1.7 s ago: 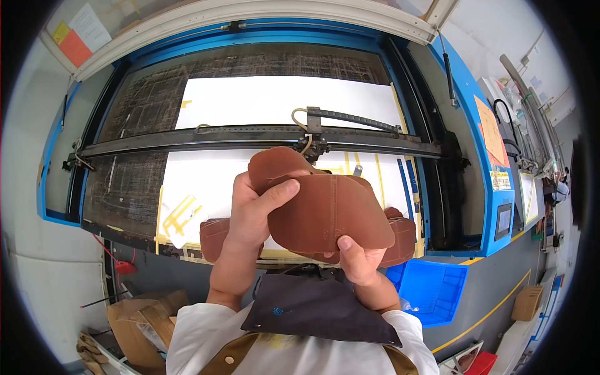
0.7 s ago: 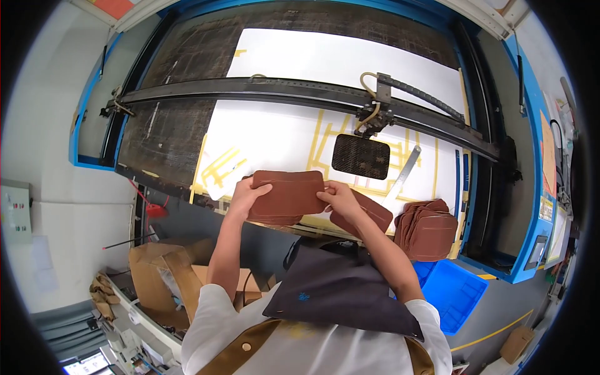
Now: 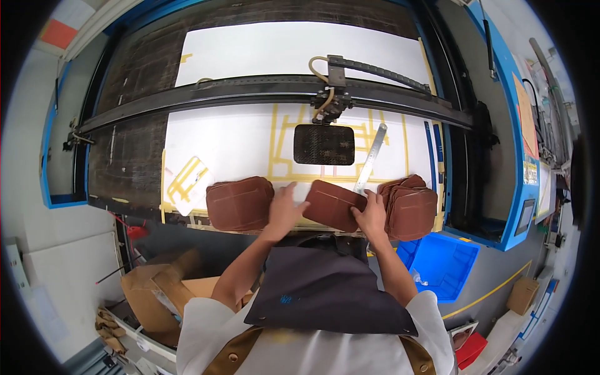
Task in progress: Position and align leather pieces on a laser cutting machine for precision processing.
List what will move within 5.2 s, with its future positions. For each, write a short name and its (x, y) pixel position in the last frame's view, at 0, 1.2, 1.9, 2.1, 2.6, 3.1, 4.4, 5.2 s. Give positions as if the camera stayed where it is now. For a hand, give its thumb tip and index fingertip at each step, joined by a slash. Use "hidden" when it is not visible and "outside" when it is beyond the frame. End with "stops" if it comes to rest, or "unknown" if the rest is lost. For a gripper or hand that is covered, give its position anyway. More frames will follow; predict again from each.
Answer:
brown leather piece: (334, 205) (323, 146) stops
steel ruler: (371, 158) (371, 158) (371, 158) (371, 158) (371, 158) (376, 170) (353, 163) (344, 161)
left hand: (304, 204)/(295, 183) (297, 150)/(292, 134) (303, 150)/(300, 135) (325, 158)/(326, 144) (327, 157)/(327, 135) (327, 160)/(325, 135) (314, 166)/(312, 149) (322, 155)/(332, 145)
right hand: (355, 209)/(367, 191) (343, 157)/(354, 142) (347, 154)/(358, 141) (347, 144)/(360, 135) (350, 143)/(357, 136) (359, 184)/(372, 174) (332, 179)/(338, 170) (326, 175)/(333, 150)

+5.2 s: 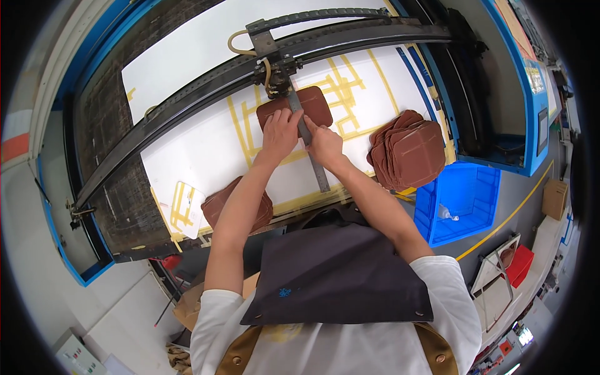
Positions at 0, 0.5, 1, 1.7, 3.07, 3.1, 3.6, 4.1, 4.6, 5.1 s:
steel ruler: (307, 135) (308, 137) (307, 137) (307, 136) (308, 136) (307, 135) (331, 126) (352, 135) stops
left hand: (296, 126)/(302, 112) (291, 122)/(303, 110) (288, 124)/(303, 110) (286, 124)/(304, 109) (312, 169)/(310, 157) (312, 169)/(310, 157) (311, 177)/(311, 166) (304, 182)/(310, 173) (304, 184)/(309, 175) (312, 182)/(315, 173)
right hand: (309, 144)/(306, 116) (337, 106)/(333, 99) (319, 105)/(326, 94) (319, 104)/(328, 106) (317, 154)/(323, 146) (317, 154)/(322, 146) (338, 156)/(340, 152) (506, 146)/(512, 144) (538, 127)/(536, 128) (471, 151)/(473, 148)

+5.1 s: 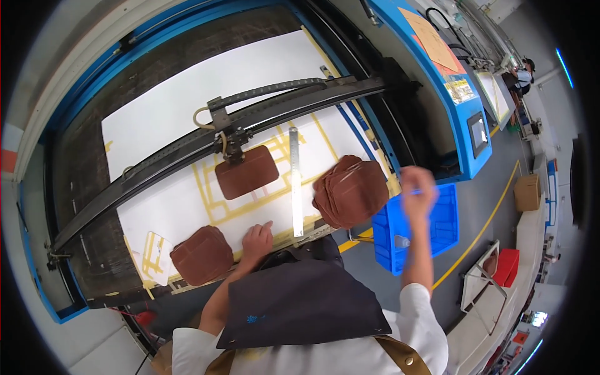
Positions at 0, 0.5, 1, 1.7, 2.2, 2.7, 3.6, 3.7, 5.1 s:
brown leather piece: (358, 192) (358, 192) (359, 190) (360, 189) (354, 190) (359, 182) (297, 226) (299, 225) (282, 222)
right hand: (405, 177)/(406, 173) (349, 224)/(353, 203) (352, 221)/(353, 208) (353, 211)/(356, 207) (345, 212)/(348, 199) (370, 193)/(372, 191) (322, 214)/(320, 210) (319, 212)/(318, 208) (297, 205)/(302, 205)

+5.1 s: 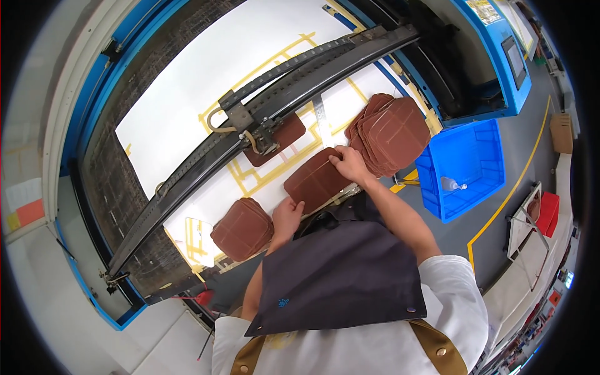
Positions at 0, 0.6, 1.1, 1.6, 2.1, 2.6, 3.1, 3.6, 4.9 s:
brown leather piece: (276, 140) (276, 140) (276, 140) (272, 135) (273, 134) (279, 142) (239, 233) (227, 230) (227, 230)
brown leather piece: (317, 180) (318, 180) (318, 179) (319, 180) (320, 180) (330, 179) (327, 180) (291, 161) (275, 135)
left hand: (303, 202)/(294, 208) (264, 178)/(260, 181) (254, 166)/(246, 163) (244, 146)/(236, 148) (246, 136)/(238, 140) (288, 170)/(286, 163) (222, 249)/(217, 247) (277, 176)/(266, 161) (260, 154)/(246, 146)
right hand: (331, 158)/(337, 157) (331, 157)/(337, 157) (332, 158)/(335, 155) (332, 158)/(336, 156) (332, 158)/(337, 156) (338, 160)/(339, 159) (340, 157)/(340, 156) (299, 136)/(297, 134) (305, 122)/(302, 110)

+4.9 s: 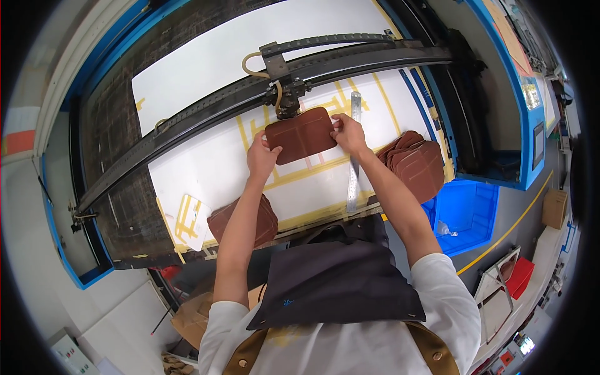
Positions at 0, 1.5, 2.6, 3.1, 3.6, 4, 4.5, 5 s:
steel ruler: (354, 157) (354, 157) (354, 157) (354, 157) (354, 157) (351, 148) (350, 149) (330, 153)
left hand: (280, 150)/(268, 137) (300, 149)/(285, 123) (282, 127)/(275, 125) (281, 129)/(274, 125) (298, 141)/(289, 122) (307, 149)/(301, 128) (305, 165)/(304, 151) (309, 174)/(307, 160)
right hand: (335, 133)/(334, 120) (301, 119)/(302, 116) (297, 122)/(304, 122) (304, 116)/(309, 110) (304, 137)/(299, 117) (351, 160)/(357, 143) (346, 179)/(357, 159) (334, 178)/(338, 167)

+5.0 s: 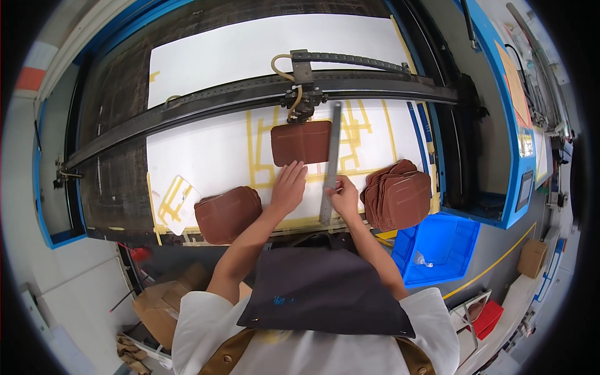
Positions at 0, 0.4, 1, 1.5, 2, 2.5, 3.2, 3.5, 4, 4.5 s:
steel ruler: (332, 163) (312, 164) (312, 166) stops
left hand: (304, 181)/(305, 167) (301, 180)/(304, 168) (302, 177)/(307, 166) (306, 169)/(315, 158) (306, 170)/(317, 159) stops
right hand: (327, 190)/(332, 180) (311, 194)/(318, 162) (314, 193)/(319, 160) (314, 195)/(319, 161) (314, 196)/(319, 163) (327, 172)/(327, 158) (325, 137)/(332, 133) (325, 136)/(333, 137) (328, 127)/(333, 131) (328, 128)/(333, 131)

